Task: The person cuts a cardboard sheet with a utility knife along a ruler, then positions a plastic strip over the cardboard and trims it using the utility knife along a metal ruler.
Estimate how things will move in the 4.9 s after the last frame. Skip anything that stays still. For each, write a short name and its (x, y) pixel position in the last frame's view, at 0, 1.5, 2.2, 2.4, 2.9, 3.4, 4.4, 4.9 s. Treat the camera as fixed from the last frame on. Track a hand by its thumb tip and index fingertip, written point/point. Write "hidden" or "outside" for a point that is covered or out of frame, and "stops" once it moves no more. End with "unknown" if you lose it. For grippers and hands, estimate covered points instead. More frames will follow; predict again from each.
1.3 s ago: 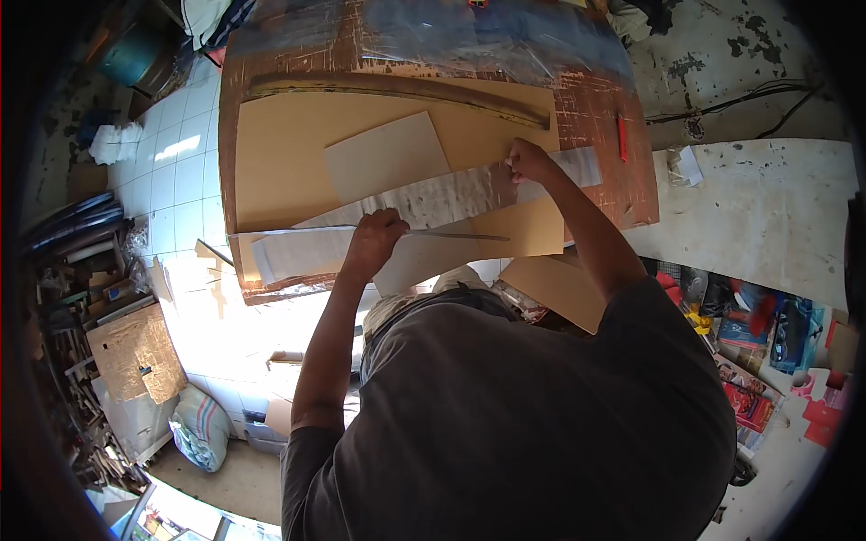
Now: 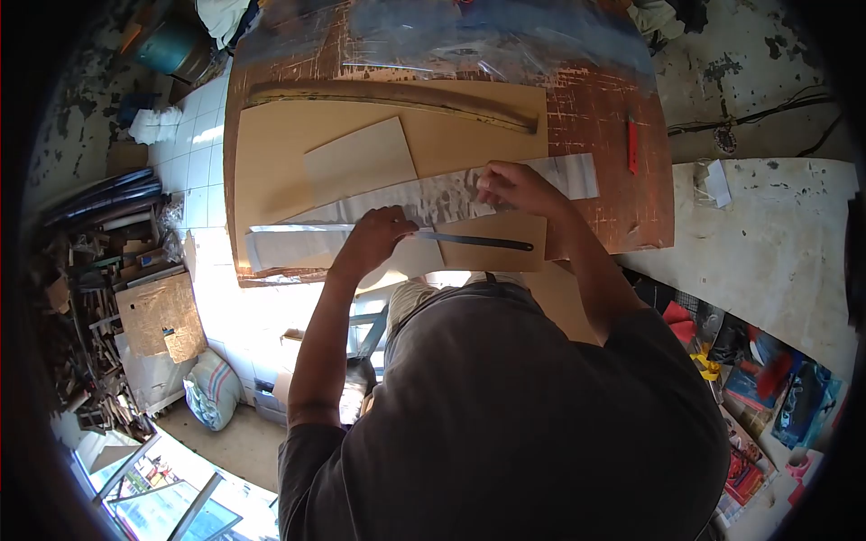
long metal ruler: (392, 233) (567, 163) (573, 161) (574, 162) (571, 161) (570, 160) (582, 160) (586, 160)
right hand: (490, 179)/(491, 180) (634, 159)/(645, 156) (630, 158)/(642, 157) (629, 158)/(641, 157) (630, 157)/(643, 157) (629, 155)/(642, 156) (629, 158)/(634, 133) (631, 156)/(644, 146)

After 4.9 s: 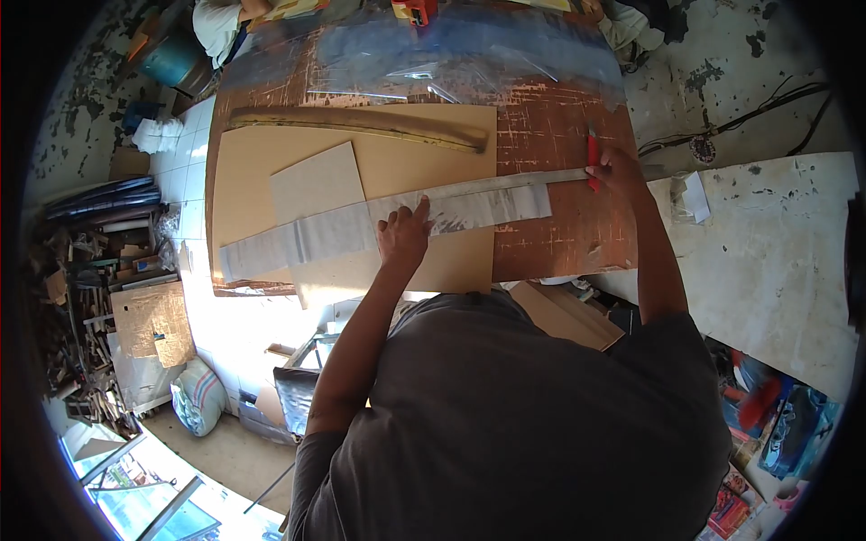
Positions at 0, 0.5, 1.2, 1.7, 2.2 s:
long metal ruler: (536, 177) (541, 178) (545, 176) (496, 184) (476, 190)
left hand: (428, 226)/(424, 200) (429, 225)/(425, 200) (425, 227)/(424, 200) (369, 252)/(367, 235) (282, 288)/(285, 281)
right hand: (590, 171)/(605, 161) (514, 194)/(517, 171) (443, 224)/(445, 194) (439, 226)/(438, 196) (438, 225)/(436, 197)

